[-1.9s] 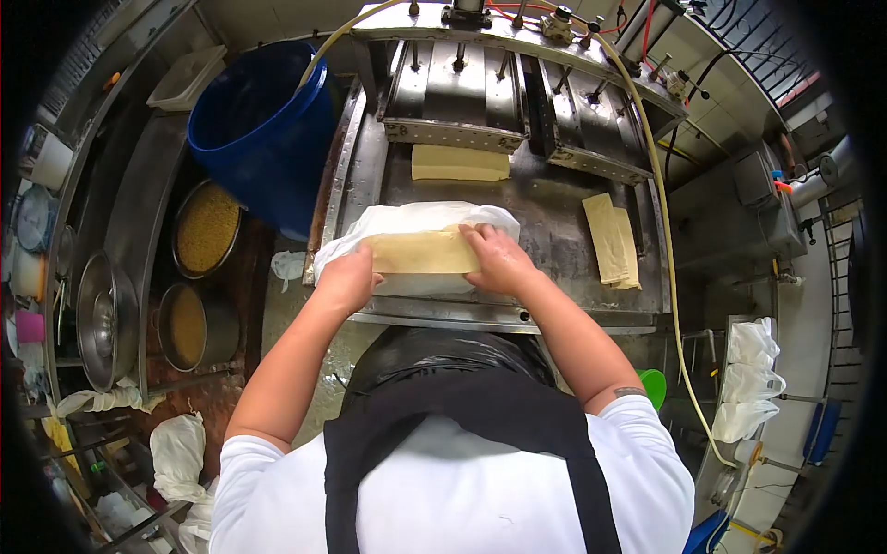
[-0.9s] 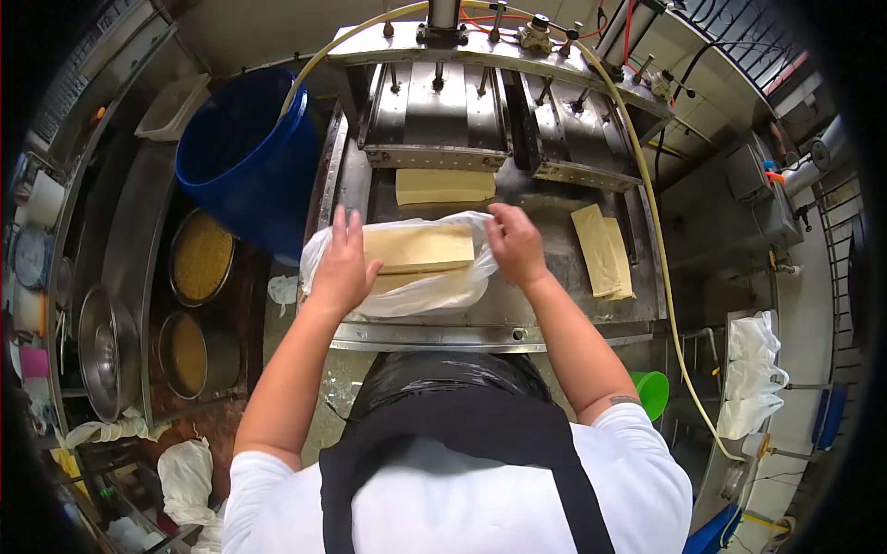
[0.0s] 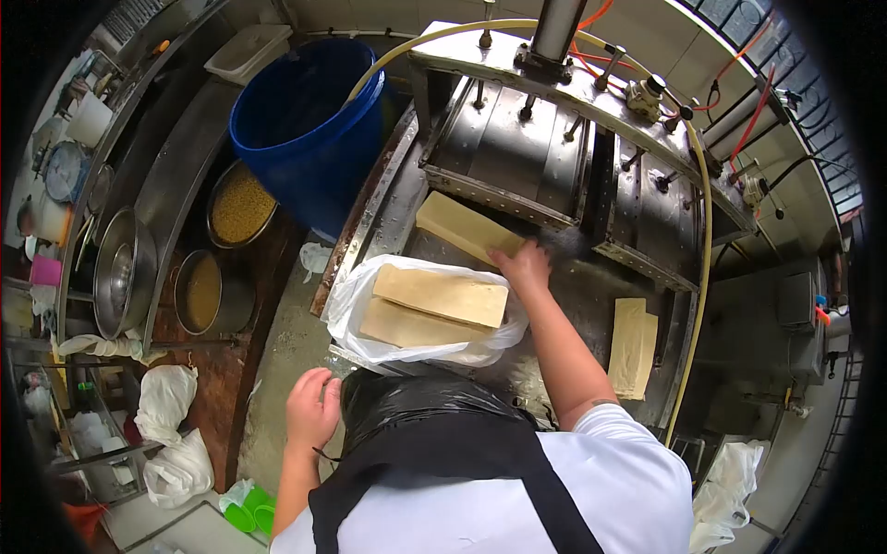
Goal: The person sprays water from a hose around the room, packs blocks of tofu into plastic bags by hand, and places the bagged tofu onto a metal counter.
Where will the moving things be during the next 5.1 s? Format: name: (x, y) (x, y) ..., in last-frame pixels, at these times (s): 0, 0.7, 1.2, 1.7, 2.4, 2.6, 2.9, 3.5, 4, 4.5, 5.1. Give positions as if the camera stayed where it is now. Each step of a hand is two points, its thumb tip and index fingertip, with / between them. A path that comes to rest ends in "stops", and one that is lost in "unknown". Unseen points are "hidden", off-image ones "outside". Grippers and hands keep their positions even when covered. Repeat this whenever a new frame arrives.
white plastic bag: (427, 313) (427, 313) (427, 313) (427, 313) (432, 311) (429, 325) (425, 332) (426, 344) (413, 361) (436, 333) (438, 303)
pale tofu block: (441, 295) (441, 295) (441, 295) (441, 295) (441, 295) (441, 295) (441, 295) (437, 303) (428, 313) (444, 298) (436, 282)
pale tofu block: (470, 230) (564, 298) (547, 396) (418, 354) (430, 340) (431, 339) (424, 349) (427, 346) (415, 363) (434, 331) (437, 322)
left hand: (335, 380)/(327, 372) (357, 384)/(350, 371) (466, 374)/(453, 334) (388, 331)/(389, 317) (435, 361)/(449, 326) (437, 359)/(450, 326) (363, 329)/(347, 304) (351, 271)/(349, 274) (320, 261)/(319, 274) (361, 349)/(339, 301) (398, 340)/(382, 271)
right hand: (491, 252)/(525, 241) (560, 301)/(584, 274) (566, 394)/(586, 342) (473, 349)/(478, 339) (491, 370)/(496, 360) (492, 388)/(497, 384) (505, 341)/(528, 329) (530, 318)/(530, 319) (564, 299)/(567, 304) (493, 350)/(511, 323) (491, 294)/(503, 273)

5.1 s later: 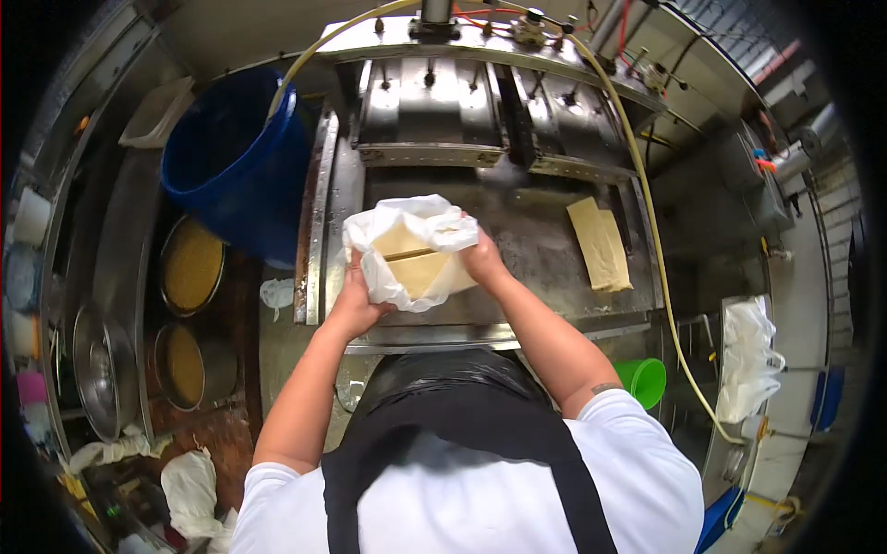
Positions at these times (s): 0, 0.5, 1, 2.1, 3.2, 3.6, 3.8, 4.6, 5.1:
white plastic bag: (412, 253) (431, 260) (427, 258) (402, 279) (449, 263) (470, 266) (440, 282) (407, 270) (405, 265)
pale tofu block: (592, 244) (592, 244) (571, 245) (400, 285) (413, 277) stops
pale tofu block: (615, 249) (615, 249) (615, 249) (615, 249) (610, 245) (605, 202) (633, 183) (390, 240) (403, 242)
left hand: (388, 305)/(351, 243) (337, 286)/(340, 276) (311, 277)/(310, 275) (320, 265)/(328, 248) (309, 279)/(326, 269) (392, 285)/(353, 246) (541, 307)/(512, 217) (318, 247)/(326, 241) (318, 257)/(327, 265)
right hand: (455, 231)/(458, 211) (547, 233)/(559, 222) (564, 245)/(572, 240) (424, 303)/(397, 272) (591, 255)/(622, 241) (610, 211)/(596, 195) (631, 193)/(621, 155) (421, 249)/(393, 217) (479, 215)/(496, 184)

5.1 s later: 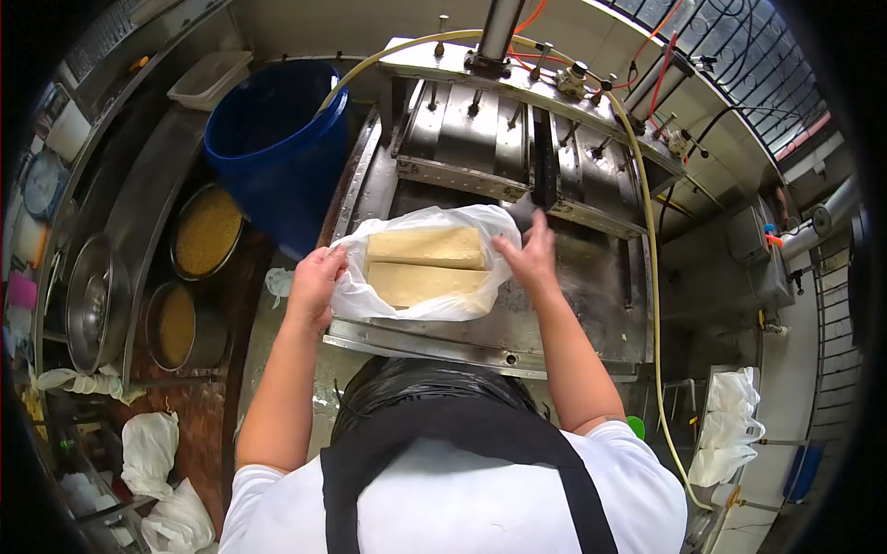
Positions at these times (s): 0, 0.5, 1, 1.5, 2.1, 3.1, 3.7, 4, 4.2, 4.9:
white plastic bag: (424, 267) (425, 282) (538, 447) (653, 540) (726, 531) (739, 514) (728, 505) (722, 500) stops
pale tofu block: (425, 284) (429, 284) (539, 438) (636, 535) (715, 534) (730, 512) (714, 505) (711, 501) (710, 499) hidden
pale tofu block: (425, 248) (422, 252) (550, 442) (662, 537) (730, 526) (743, 509) (725, 501) (723, 496) (721, 496) hidden
left hand: (346, 243)/(352, 253) (348, 228)/(350, 246) (430, 318)/(416, 352) (671, 490)/(655, 501) (747, 516)/(740, 517) (740, 515)/(738, 514) (735, 517)/(731, 517) (731, 488)/(725, 488) (720, 494)/(716, 490) (737, 506)/(732, 508)
right hand: (497, 241)/(517, 215) (529, 238)/(528, 227) (612, 418)/(613, 409) (661, 539)/(663, 535) (748, 531)/(747, 531) (755, 491)/(756, 487) (716, 504)/(717, 505) (719, 495)/(722, 493) (722, 502)/(721, 497) (711, 516)/(707, 512)

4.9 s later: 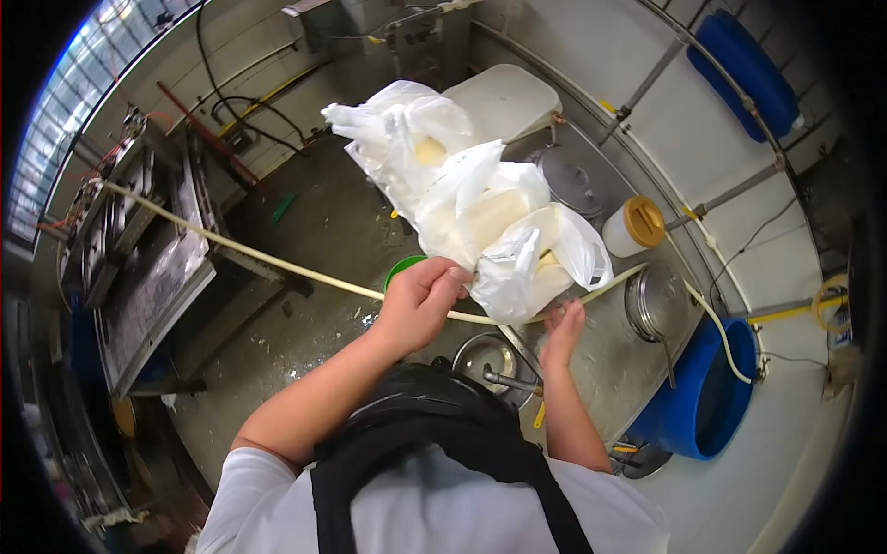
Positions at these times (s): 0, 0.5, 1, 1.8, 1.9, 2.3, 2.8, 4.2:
left hand: (460, 273)/(467, 283) (307, 420)/(301, 409) (255, 483)/(252, 480) (208, 389)/(205, 385) (204, 367)/(201, 361) (210, 344)/(207, 340) (207, 320)/(205, 316) (177, 496)/(179, 501)
right hand: (575, 301)/(568, 296) (381, 392)/(388, 384) (307, 417)/(312, 402) (311, 116)/(312, 93) (322, 98)/(326, 92) (398, 83)/(406, 71) outside (162, 453)/(164, 448)

